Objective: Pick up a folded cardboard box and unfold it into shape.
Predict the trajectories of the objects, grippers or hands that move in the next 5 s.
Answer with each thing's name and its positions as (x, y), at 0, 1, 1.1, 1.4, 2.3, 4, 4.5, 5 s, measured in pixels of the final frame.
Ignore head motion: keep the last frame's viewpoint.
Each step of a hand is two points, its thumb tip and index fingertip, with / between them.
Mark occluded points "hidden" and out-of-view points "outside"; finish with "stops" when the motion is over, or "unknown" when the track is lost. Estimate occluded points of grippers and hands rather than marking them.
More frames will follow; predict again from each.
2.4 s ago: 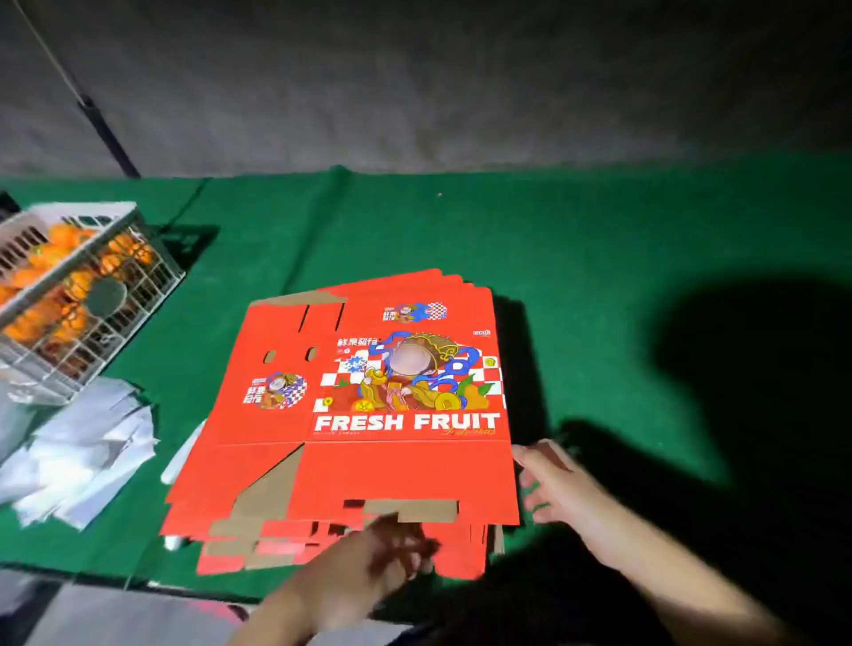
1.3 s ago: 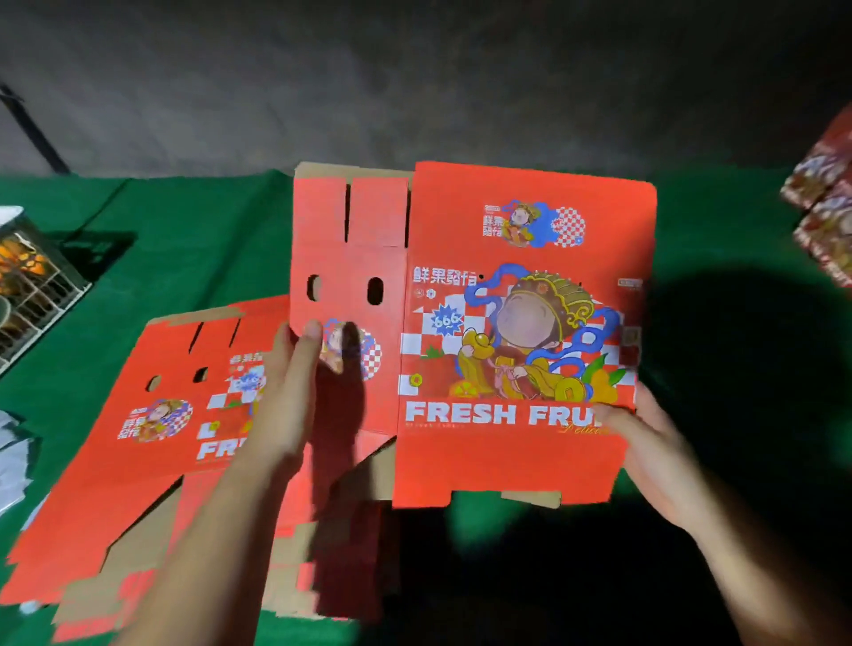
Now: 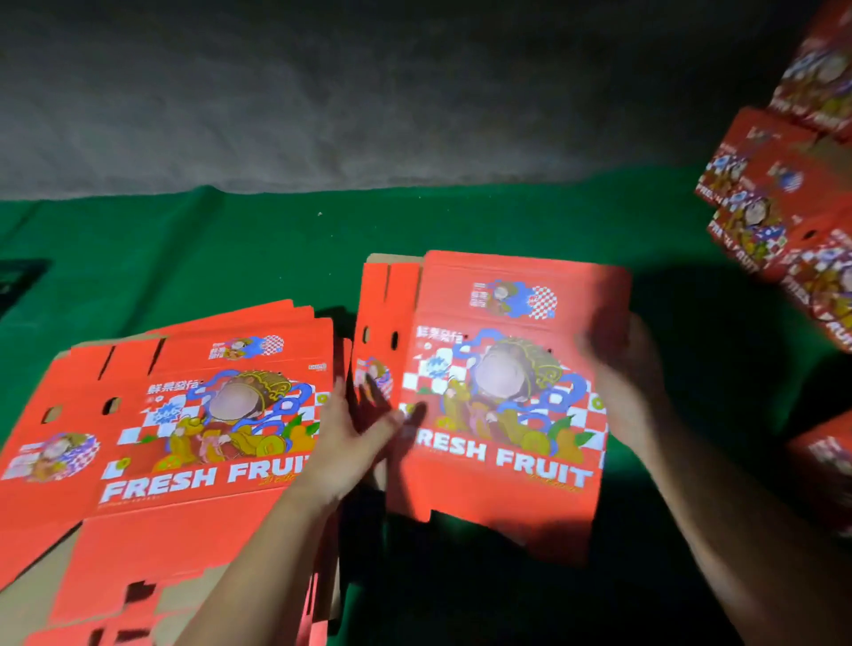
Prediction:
red Fresh Fruit cardboard box: (490, 397) (561, 401) (543, 407) (480, 377) (444, 345) (457, 400) (451, 396) (446, 391)
left hand: (409, 417)/(354, 367) (449, 484)/(460, 446) (435, 446)/(452, 426) (385, 324)/(395, 310) (372, 335)/(373, 320) (350, 379)/(346, 317) unknown
right hand: (572, 338)/(589, 321) (615, 339)/(611, 347) (603, 328)/(592, 347) (620, 276)/(563, 291) (475, 450)/(530, 346) (525, 376)/(517, 321) unknown

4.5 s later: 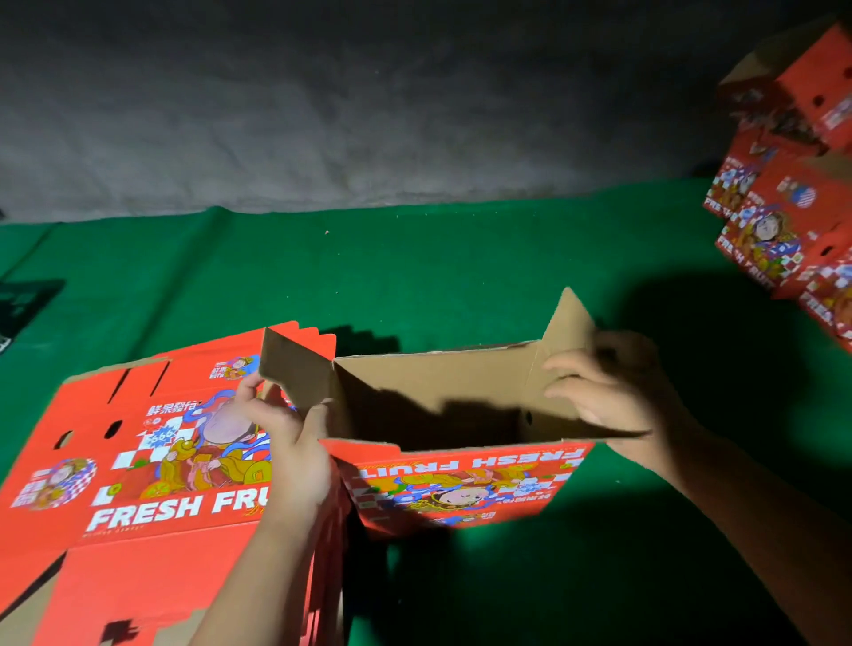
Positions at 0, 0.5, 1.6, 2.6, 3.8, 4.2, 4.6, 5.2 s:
red Fresh Fruit cardboard box: (456, 430) (451, 425) (460, 426) (447, 411) (479, 401) (485, 431) (482, 410) (478, 377)

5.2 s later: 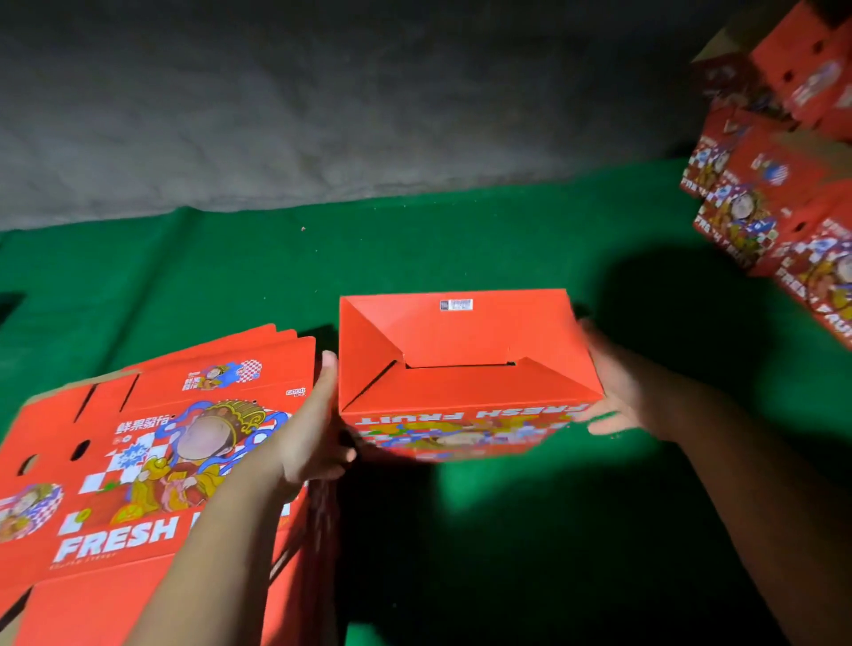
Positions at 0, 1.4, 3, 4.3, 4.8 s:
red Fresh Fruit cardboard box: (463, 376) (442, 406) (438, 423) (481, 341) (535, 295)
left hand: (330, 345)/(383, 407) (401, 414)/(354, 324) (397, 393)/(395, 381) (387, 403)/(395, 390) (506, 348)/(482, 326)
right hand: (578, 316)/(544, 370) (496, 387)/(425, 343) (448, 394)/(479, 413) (570, 394)/(559, 360) (526, 419)/(591, 324)

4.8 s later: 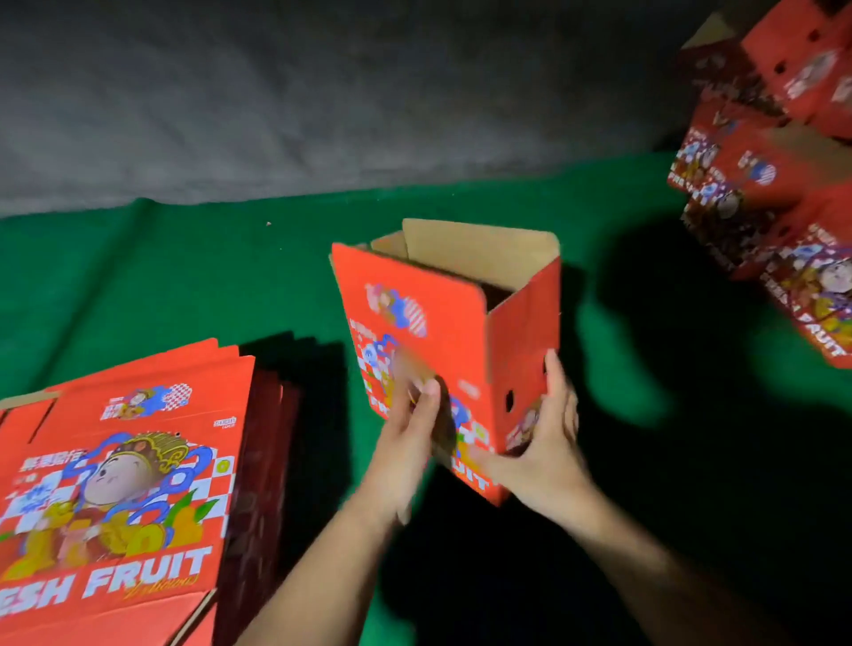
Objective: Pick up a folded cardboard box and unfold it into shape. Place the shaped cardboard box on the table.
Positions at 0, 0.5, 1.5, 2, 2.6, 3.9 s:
red Fresh Fruit cardboard box: (450, 353) (411, 263) (399, 247) stops
red Fresh Fruit cardboard box: (93, 513) (93, 513) (258, 506) (429, 422) (401, 466) (407, 367)
left hand: (446, 387)/(426, 355) (391, 350)/(346, 335) (259, 507)/(238, 464) (250, 423)/(299, 469) (332, 497)/(294, 391) (441, 476)/(353, 404)
right hand: (470, 461)/(545, 355) (433, 370)/(465, 323) (348, 444)/(355, 428) (477, 379)/(468, 399) (484, 393)/(494, 353) (424, 464)/(454, 369)

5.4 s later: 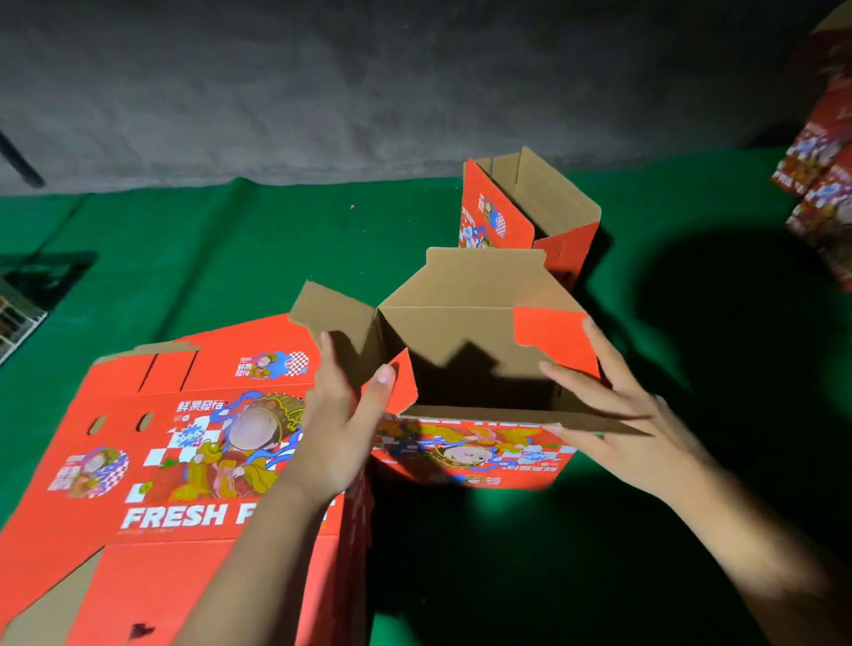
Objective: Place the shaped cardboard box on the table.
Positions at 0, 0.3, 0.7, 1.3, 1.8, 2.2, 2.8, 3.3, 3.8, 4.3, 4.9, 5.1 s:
red Fresh Fruit cardboard box: (459, 380) (459, 369) (459, 368) (481, 382) (481, 390) (491, 392) (482, 401) (477, 396) (479, 414) (492, 438) (541, 365) (553, 346)
left hand: (384, 370)/(339, 318) (367, 366)/(320, 328) (375, 356)/(309, 323) (353, 367)/(371, 365) (410, 362)/(395, 374) (397, 363)/(373, 387) (399, 369)/(345, 309) (422, 375)/(421, 350) (435, 354)/(418, 354) (372, 352)/(413, 384) (441, 423)/(435, 380) (458, 425)/(440, 375)
right hand: (552, 432)/(543, 371) (584, 396)/(583, 349) (576, 339)/(565, 316) (581, 357)/(576, 375) (576, 375)/(583, 404) (589, 388)/(586, 400) (516, 397)/(489, 340) (564, 352)/(639, 291) (575, 325)/(575, 326) (606, 323)/(571, 355) (628, 430)/(631, 352) (624, 400)/(643, 359)

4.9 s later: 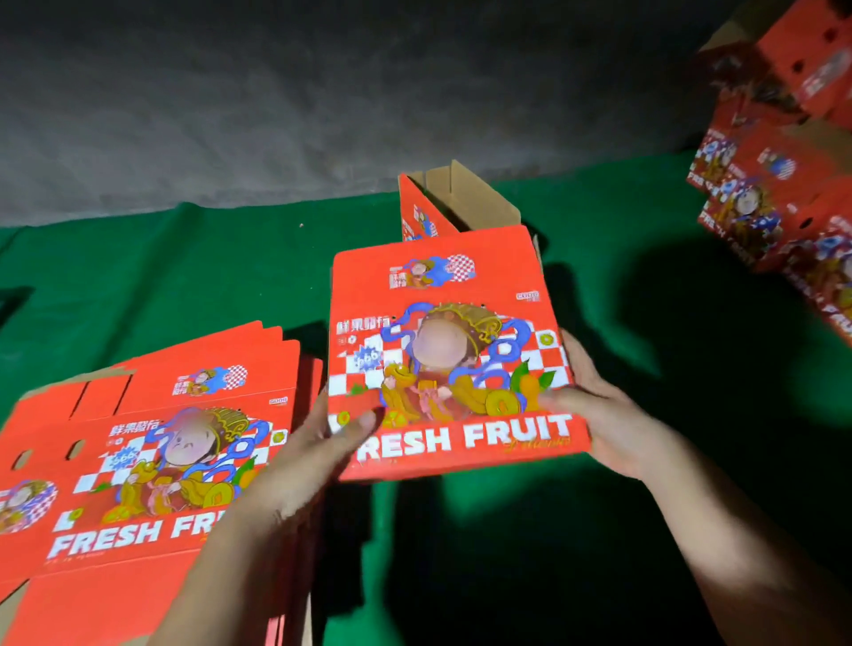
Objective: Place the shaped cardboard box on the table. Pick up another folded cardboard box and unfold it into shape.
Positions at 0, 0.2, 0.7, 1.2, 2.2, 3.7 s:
red Fresh Fruit cardboard box: (450, 353) (469, 336) (454, 278) (449, 269) stops
red Fresh Fruit cardboard box: (140, 490) (140, 490) (140, 490) (140, 490) (410, 509) (427, 430)
left hand: (370, 418)/(366, 379) (392, 420)/(373, 375) (424, 340)/(376, 305) (386, 362)/(388, 337) (225, 502)/(225, 487) (332, 381)/(337, 383)
right hand: (535, 406)/(538, 337) (543, 383)/(556, 343) (505, 325)/(507, 305) (402, 376)/(425, 350) (524, 465)/(517, 455) (506, 362)/(567, 332)

